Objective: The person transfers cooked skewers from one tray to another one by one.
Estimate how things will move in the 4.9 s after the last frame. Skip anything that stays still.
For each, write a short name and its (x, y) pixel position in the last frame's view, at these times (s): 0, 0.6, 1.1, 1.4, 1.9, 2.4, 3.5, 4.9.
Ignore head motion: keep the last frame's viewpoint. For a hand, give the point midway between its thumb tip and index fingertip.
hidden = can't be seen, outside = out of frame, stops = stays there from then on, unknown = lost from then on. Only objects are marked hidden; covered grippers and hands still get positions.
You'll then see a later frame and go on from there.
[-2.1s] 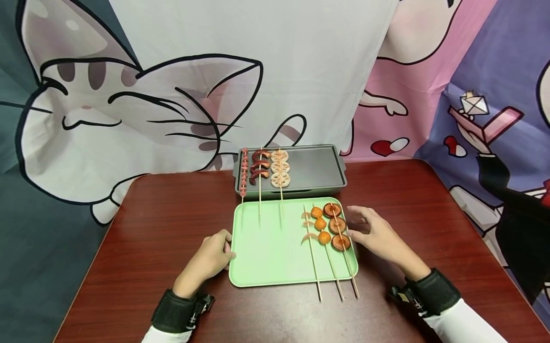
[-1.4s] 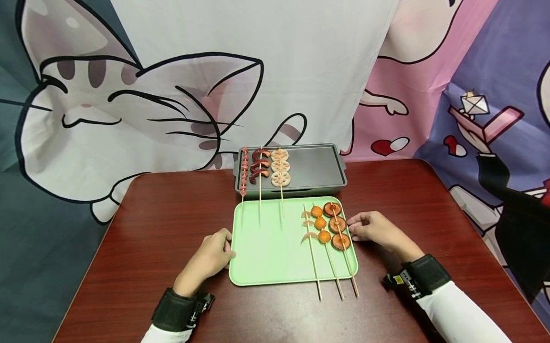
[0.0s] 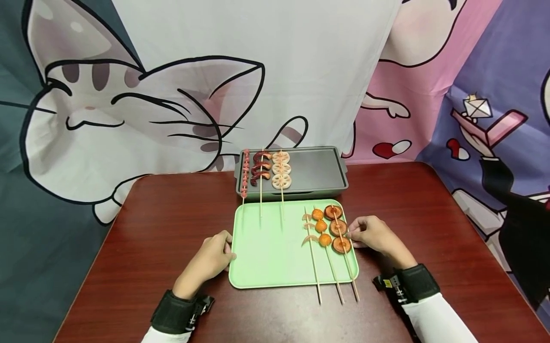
lotus root slice skewer: (282, 181) (282, 181) (282, 181) (282, 181) (282, 181) (282, 181) (286, 179) (288, 217)
left hand: (228, 249) (224, 236) (230, 210) (240, 201) (262, 199) (276, 201) (280, 202) (282, 251)

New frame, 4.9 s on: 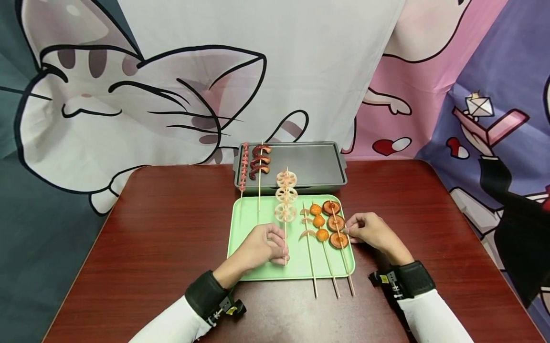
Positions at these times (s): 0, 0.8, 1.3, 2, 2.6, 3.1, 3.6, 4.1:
lotus root slice skewer: (286, 212) (286, 234) (287, 241) stops
left hand: (280, 245) (281, 270) (281, 272) (285, 271) (273, 251) (257, 217) (250, 195) (254, 193)

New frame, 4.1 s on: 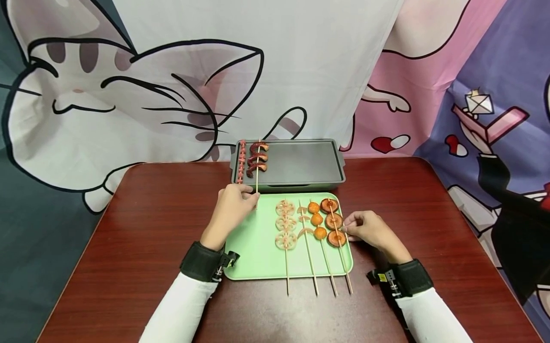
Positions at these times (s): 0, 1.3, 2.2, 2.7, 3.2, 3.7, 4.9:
dark red octopus tentacle skewer: (257, 167) (258, 168) (263, 177) (266, 192) (266, 201) (266, 214) (262, 232)
left hand: (252, 192) (255, 196) (258, 215) (260, 233) (260, 245) (260, 259) (257, 273)

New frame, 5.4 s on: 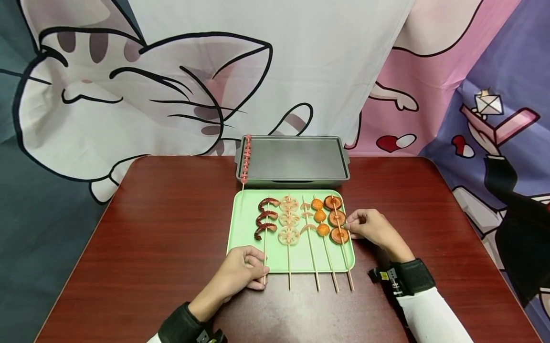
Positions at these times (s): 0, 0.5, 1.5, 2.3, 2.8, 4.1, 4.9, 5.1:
small red meat chunk skewer: (246, 165) (246, 165) (246, 165) (245, 165) (245, 165) (243, 173) (243, 198) (242, 203)
left hand: (262, 265) (262, 264) (238, 221) (233, 193) (235, 192) (236, 210) (236, 239) (236, 246)

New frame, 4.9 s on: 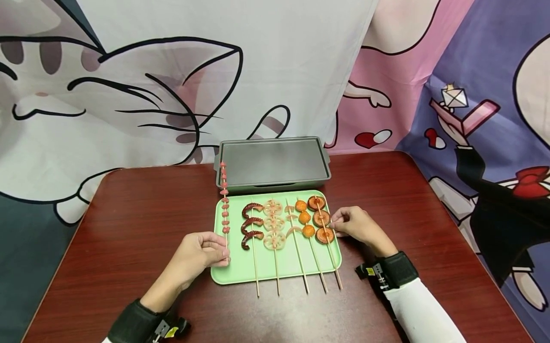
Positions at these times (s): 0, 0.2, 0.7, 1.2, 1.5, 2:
small red meat chunk skewer: (225, 207) (224, 212) (228, 233) (228, 246) stops
left hand: (221, 249) (221, 257) (222, 283) (222, 292) (219, 289) (220, 287)

